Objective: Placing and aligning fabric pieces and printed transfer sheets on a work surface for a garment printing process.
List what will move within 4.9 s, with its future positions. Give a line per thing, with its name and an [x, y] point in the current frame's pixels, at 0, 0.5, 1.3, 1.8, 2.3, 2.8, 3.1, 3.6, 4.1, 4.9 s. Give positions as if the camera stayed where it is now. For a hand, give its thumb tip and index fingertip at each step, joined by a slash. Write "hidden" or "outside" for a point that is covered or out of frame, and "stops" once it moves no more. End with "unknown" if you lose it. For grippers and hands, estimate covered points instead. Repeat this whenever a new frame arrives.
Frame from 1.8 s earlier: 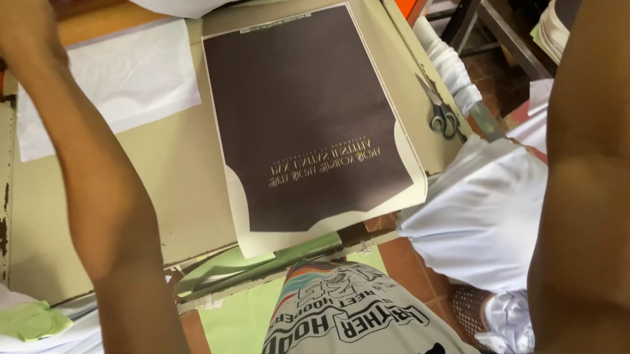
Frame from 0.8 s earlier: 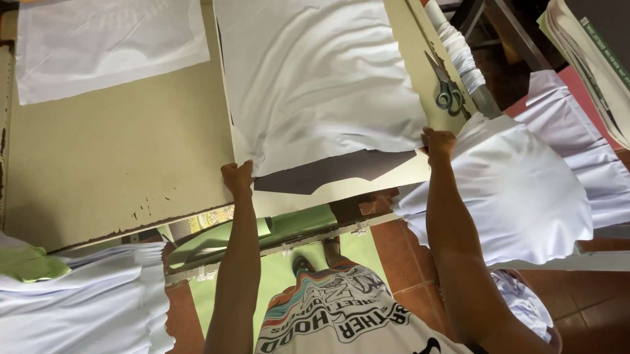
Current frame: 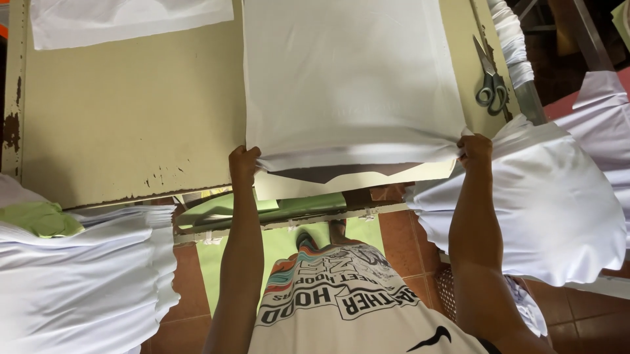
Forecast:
white fabric panel: [351, 74] [353, 83] [348, 88] [348, 90] [351, 89] [352, 93] [348, 99] [349, 92] [349, 92] [325, 75]
dark-handled scissors: [489, 79] [489, 79] [489, 79] [489, 79] [489, 79] [489, 79] [489, 79] [489, 79] [489, 79] [503, 66]
left hand: [258, 154]/[254, 155] [261, 153]/[258, 157] [260, 150]/[255, 155] [252, 155]/[252, 158] [251, 156]/[251, 159] [262, 166]/[249, 167] [247, 171]/[244, 170] [252, 189]/[236, 181] [302, 172]/[298, 167] outside
right hand: [458, 142]/[464, 135] [453, 136]/[458, 138] [451, 135]/[456, 138] [453, 138]/[460, 143] [452, 140]/[459, 145] [454, 145]/[461, 145] [469, 147]/[466, 150] [468, 148]/[475, 146] [487, 113]/[489, 109] [497, 89]/[503, 88]

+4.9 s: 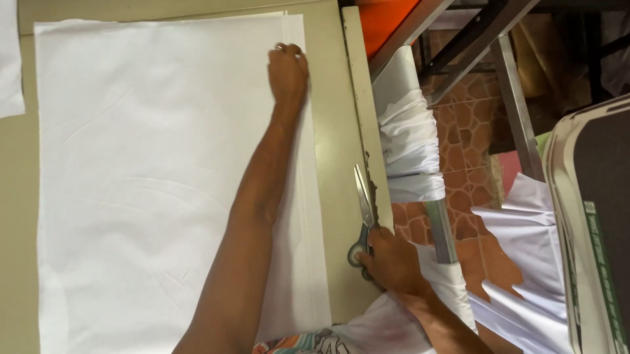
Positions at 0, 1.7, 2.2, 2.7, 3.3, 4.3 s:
white fabric panel: [172, 187] [217, 166] [207, 163] [196, 158] [153, 175] [214, 248]
dark-handled scissors: [367, 221] hidden hidden hidden [355, 234] [355, 234]
left hand: [296, 56]/[296, 55] [51, 39]/[58, 40] outside [32, 58]/[40, 49] [19, 226]/[27, 219] [70, 333]/[77, 335]

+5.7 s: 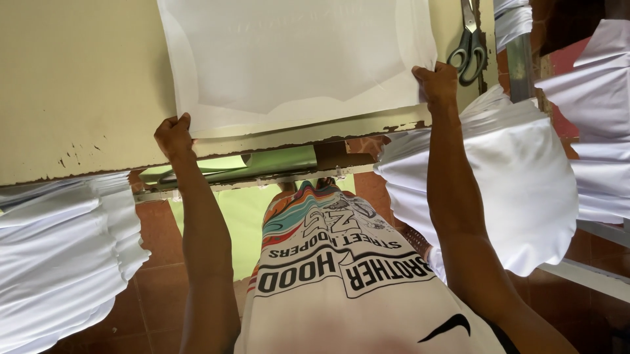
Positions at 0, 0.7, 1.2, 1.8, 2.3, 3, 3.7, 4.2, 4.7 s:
white fabric panel: [300, 57] [297, 44] [294, 41] [300, 40] [297, 34] [292, 20] [290, 20] stops
left hand: [187, 115]/[187, 120] [184, 113]/[183, 115] [182, 116]/[182, 119] [189, 124]/[188, 127] [187, 123]/[186, 126] [184, 116]/[183, 119] [181, 110]/[180, 113] stops
right hand: [413, 69]/[439, 76] [414, 68]/[417, 67] [410, 73]/[415, 72] [415, 77]/[420, 75] [413, 74]/[419, 73] [410, 68]/[416, 67] stops

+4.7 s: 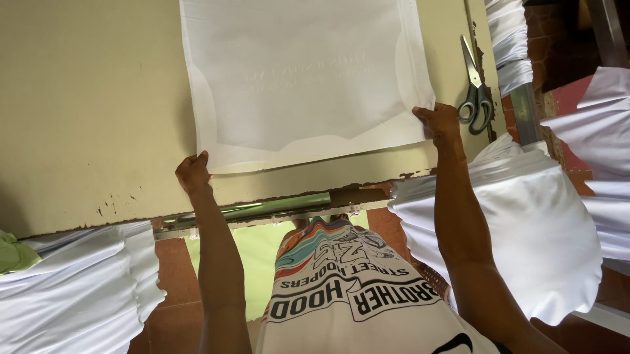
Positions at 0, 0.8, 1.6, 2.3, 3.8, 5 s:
white fabric panel: [307, 74] [306, 70] [306, 66] [304, 53] [304, 36] [304, 36]
left hand: [205, 154]/[204, 157] [204, 152]/[202, 155] [204, 148]/[203, 150] [205, 145]/[203, 148] [257, 139]/[250, 123] [353, 173]/[358, 171]
right hand: [417, 112]/[423, 110] [418, 110]/[424, 108] [418, 107]/[424, 105] [416, 103]/[423, 102] [378, 102]/[378, 96] outside

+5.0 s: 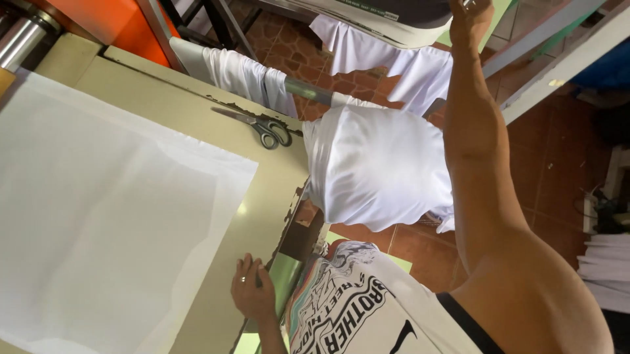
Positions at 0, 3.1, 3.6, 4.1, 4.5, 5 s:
dark transfer sheet with yellow crest: [404, 12] [193, 282] [199, 297] [136, 316] outside outside
left hand: [256, 266]/[258, 260] [53, 308]/[28, 292] outside outside outside outside
right hand: outside outside outside [316, 347]/[308, 350] [278, 324]/[269, 325] [282, 353]/outside

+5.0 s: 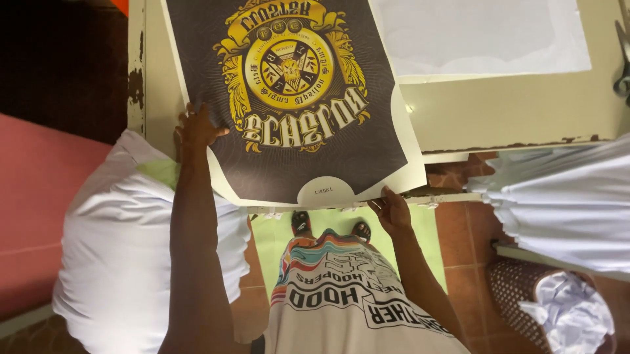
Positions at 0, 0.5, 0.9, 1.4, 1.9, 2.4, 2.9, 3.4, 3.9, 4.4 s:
dark transfer sheet with yellow crest: [287, 69] [283, 69] [273, 65] [271, 78] [276, 77] [295, 74] [294, 76] [279, 98] [343, 89] [314, 77]
left hand: [229, 128]/[204, 103] [229, 127]/[204, 102] [209, 125]/[187, 115] [167, 293]/[140, 301] [258, 212]/[238, 202] [268, 173]/[244, 153] [261, 148]/[237, 131] [256, 163]/[226, 158] [290, 141]/[264, 121] [245, 112]/[223, 91]
right hand: [388, 189]/[384, 189] [398, 191]/[390, 191] [465, 201]/[459, 198] [548, 186]/[542, 185] [409, 163]/[414, 170] [424, 167]/[430, 162] [423, 169]/[426, 161] [443, 141]/[441, 135] [486, 175]/[488, 168] [391, 116]/[403, 103]

